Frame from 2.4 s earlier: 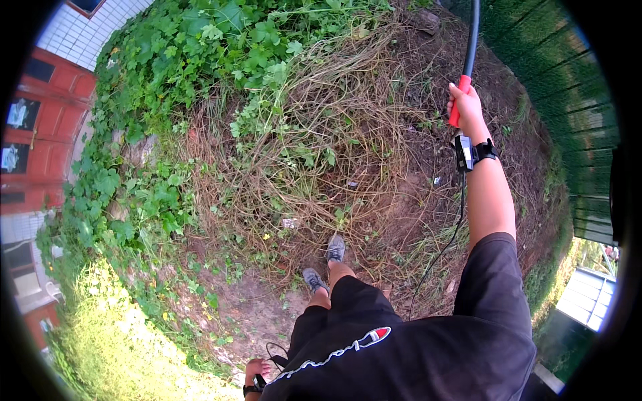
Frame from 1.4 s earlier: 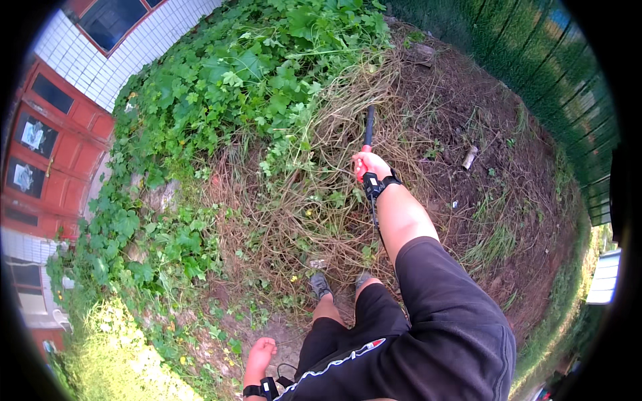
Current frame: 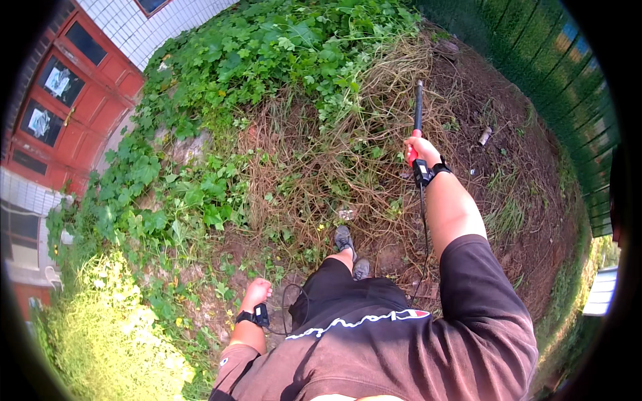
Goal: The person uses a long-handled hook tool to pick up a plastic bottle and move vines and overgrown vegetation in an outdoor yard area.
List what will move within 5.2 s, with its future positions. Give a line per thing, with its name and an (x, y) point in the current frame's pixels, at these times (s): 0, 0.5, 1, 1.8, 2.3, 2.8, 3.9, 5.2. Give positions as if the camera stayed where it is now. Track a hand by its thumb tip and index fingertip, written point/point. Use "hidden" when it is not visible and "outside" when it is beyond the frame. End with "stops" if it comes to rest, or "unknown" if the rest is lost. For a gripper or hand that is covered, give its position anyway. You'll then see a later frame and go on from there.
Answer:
long sickle with black shaft and red grip: (417, 118) (406, 126) (349, 238) (357, 344) (349, 324) (398, 309) (426, 64) (333, 112)
tangle of leafy and dry vines: (376, 105) (358, 108) (299, 192) (342, 280) (338, 258) (407, 143) (407, 143) (339, 129)
left hand: (269, 285)/(271, 287) (259, 370)/(261, 371) (215, 366)/(217, 365) (207, 352)/(207, 352) (208, 351)/(210, 350) (189, 307)/(192, 307) (176, 175)/(176, 180) (183, 186)/(185, 180)
right hand: (404, 141)/(408, 144) (395, 142)/(399, 144) (332, 253)/(334, 256) (336, 370)/(340, 368) (336, 330)/(338, 334) (368, 293)/(368, 297) (406, 61)/(406, 64) (318, 131)/(319, 132)

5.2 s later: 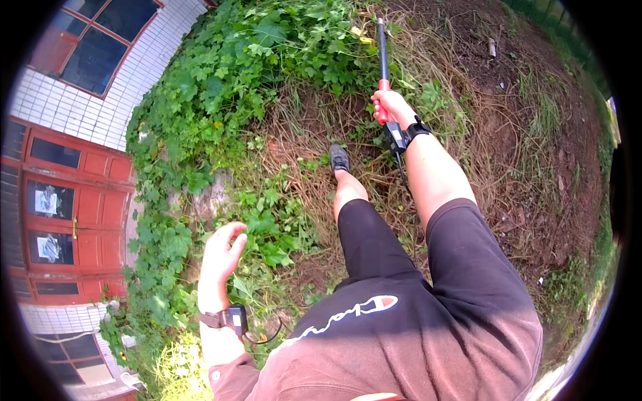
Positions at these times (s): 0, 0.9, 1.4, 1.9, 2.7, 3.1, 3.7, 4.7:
long sickle with black shaft and red grip: (384, 68) (414, 83) (406, 117) (395, 140) (442, 208) (446, 232) outside (447, 314)
tangle of leafy and dry vines: (401, 85) (363, 59) (362, 80) (370, 94) (401, 120) (391, 102) (439, 288) (410, 212)
left hand: (244, 239)/(241, 230) (303, 342)/(305, 339) (285, 360)/(286, 358) (309, 381)/(312, 380) (326, 389)/(328, 386) (319, 386)/(319, 385) outside outside
right hand: (377, 97)/(379, 98) (412, 116)/(419, 117) (405, 160)/(410, 163) (383, 180)/(390, 182) (436, 253)/(440, 249) (420, 261)/(422, 264) outside (425, 341)/(427, 340)

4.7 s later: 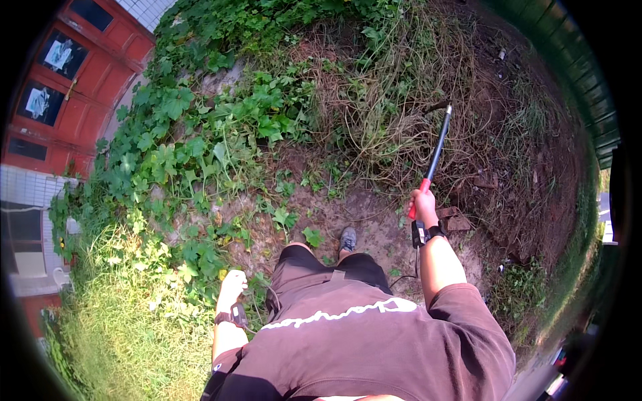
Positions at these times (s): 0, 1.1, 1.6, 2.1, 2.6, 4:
long sickle with black shaft and red grip: (436, 155) (569, 86) (367, 6) (387, 15) (399, 8) (434, 384)
tangle of leafy and dry vines: (406, 90) (407, 43) (391, 3) (395, 9) (396, 10) (391, 64)
left hand: (242, 277)/(244, 277) (238, 149)/(240, 151) (265, 170)/(268, 172) (278, 159)/(280, 162) (248, 211)/(250, 212) (282, 280)/(281, 281)
right hand: (412, 192)/(415, 192) (541, 103)/(542, 109) (349, 15)/(352, 16) (375, 27)/(378, 29) (390, 15)/(396, 18) (418, 368)/(418, 372)

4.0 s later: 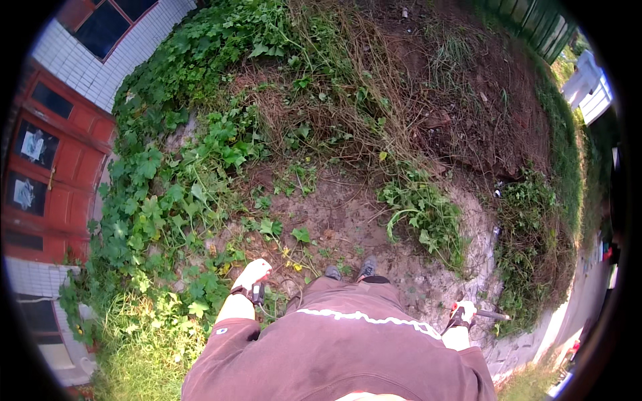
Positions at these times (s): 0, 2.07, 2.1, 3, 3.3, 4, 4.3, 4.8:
long sickle with black shaft and red grip: (483, 314) outside outside (284, 4) (289, 6) (286, 11) (308, 2) (333, 36)
tangle of leafy and dry vines: (336, 75) (336, 75) (336, 75) (272, 24) (278, 26) (275, 41) (290, 25) (305, 36)
left hand: (269, 267)/(270, 269) (267, 72)/(267, 71) (267, 72)/(268, 72) (224, 91)/(224, 94) (209, 133)/(210, 136) (216, 81)/(215, 84) (243, 57)/(242, 59) (267, 66)/(266, 68)
right hand: (457, 307)/(459, 310) outside outside (304, 12)/(305, 11) (314, 16)/(314, 13) (302, 13)/(303, 13) (329, 11)/(330, 11) (350, 57)/(353, 56)

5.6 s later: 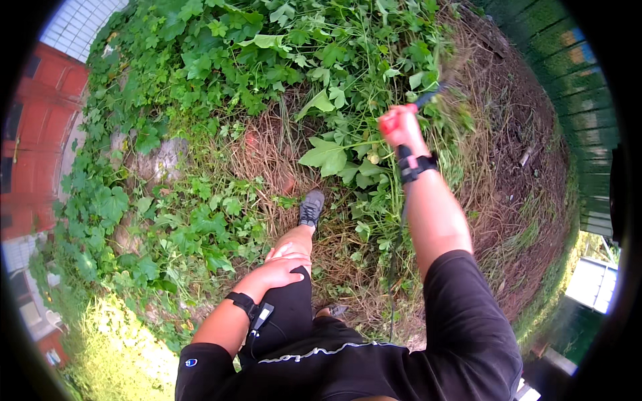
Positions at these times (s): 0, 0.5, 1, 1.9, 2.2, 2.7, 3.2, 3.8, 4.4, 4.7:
long sickle with black shaft and red grip: (417, 103) (460, 294) (472, 302) (424, 137) (430, 297) (472, 300) (534, 99) (444, 295) outside (345, 397)
tangle of leafy and dry vines: (376, 115) (446, 226) (425, 217) (397, 135) (392, 231) (354, 89) (354, 89) (376, 220) (370, 125) (370, 125)
left hand: (300, 278)/(309, 266) (316, 312)/(319, 300) (312, 286)/(317, 267) (301, 282)/(304, 266) (293, 309)/(294, 292) (304, 279)/(301, 251) (311, 252)/(312, 233) (287, 288)/(285, 273) (323, 320)/(317, 303) (324, 303)/(319, 289)
right hand: (386, 107)/(389, 113) (421, 325)/(423, 323) (432, 340)/(436, 336) (398, 175)/(400, 176) (399, 335)/(404, 332) (425, 341)/(431, 337) (472, 64)/(475, 66) (424, 334)/(424, 331) outside (348, 399)/(346, 399)

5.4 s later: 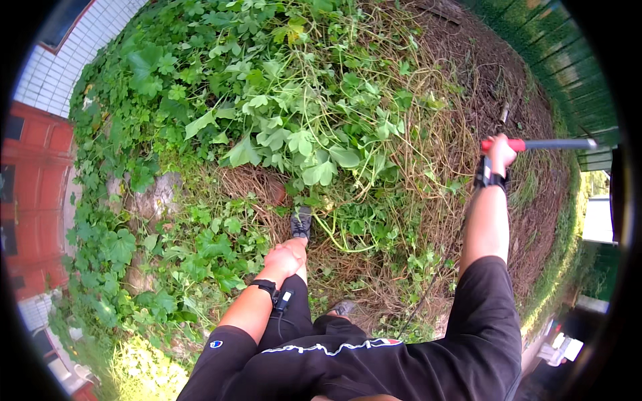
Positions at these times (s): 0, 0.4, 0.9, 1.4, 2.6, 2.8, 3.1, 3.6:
long sickle with black shaft and red grip: (540, 144) (391, 128) (438, 322) (448, 318) (403, 109) (424, 158) (461, 271) (431, 227)
tangle of leafy and dry vines: (336, 125) (318, 115) (360, 178) (365, 210) (324, 131) (331, 149) (376, 202) (357, 204)
left hand: (300, 260)/(289, 248) (267, 275)/(264, 268) (262, 308)/(259, 307) (318, 308)/(316, 292) (311, 286)/(310, 269) (311, 278)/(307, 268) (319, 299)/(314, 289) (318, 295)/(315, 282)
right hand: (498, 133)/(498, 138) (378, 168)/(381, 168) (418, 362)/(421, 358) (421, 357)/(424, 355) (441, 147)/(445, 139) (457, 211)/(460, 205) (472, 324)/(475, 321) (419, 295)/(422, 294)

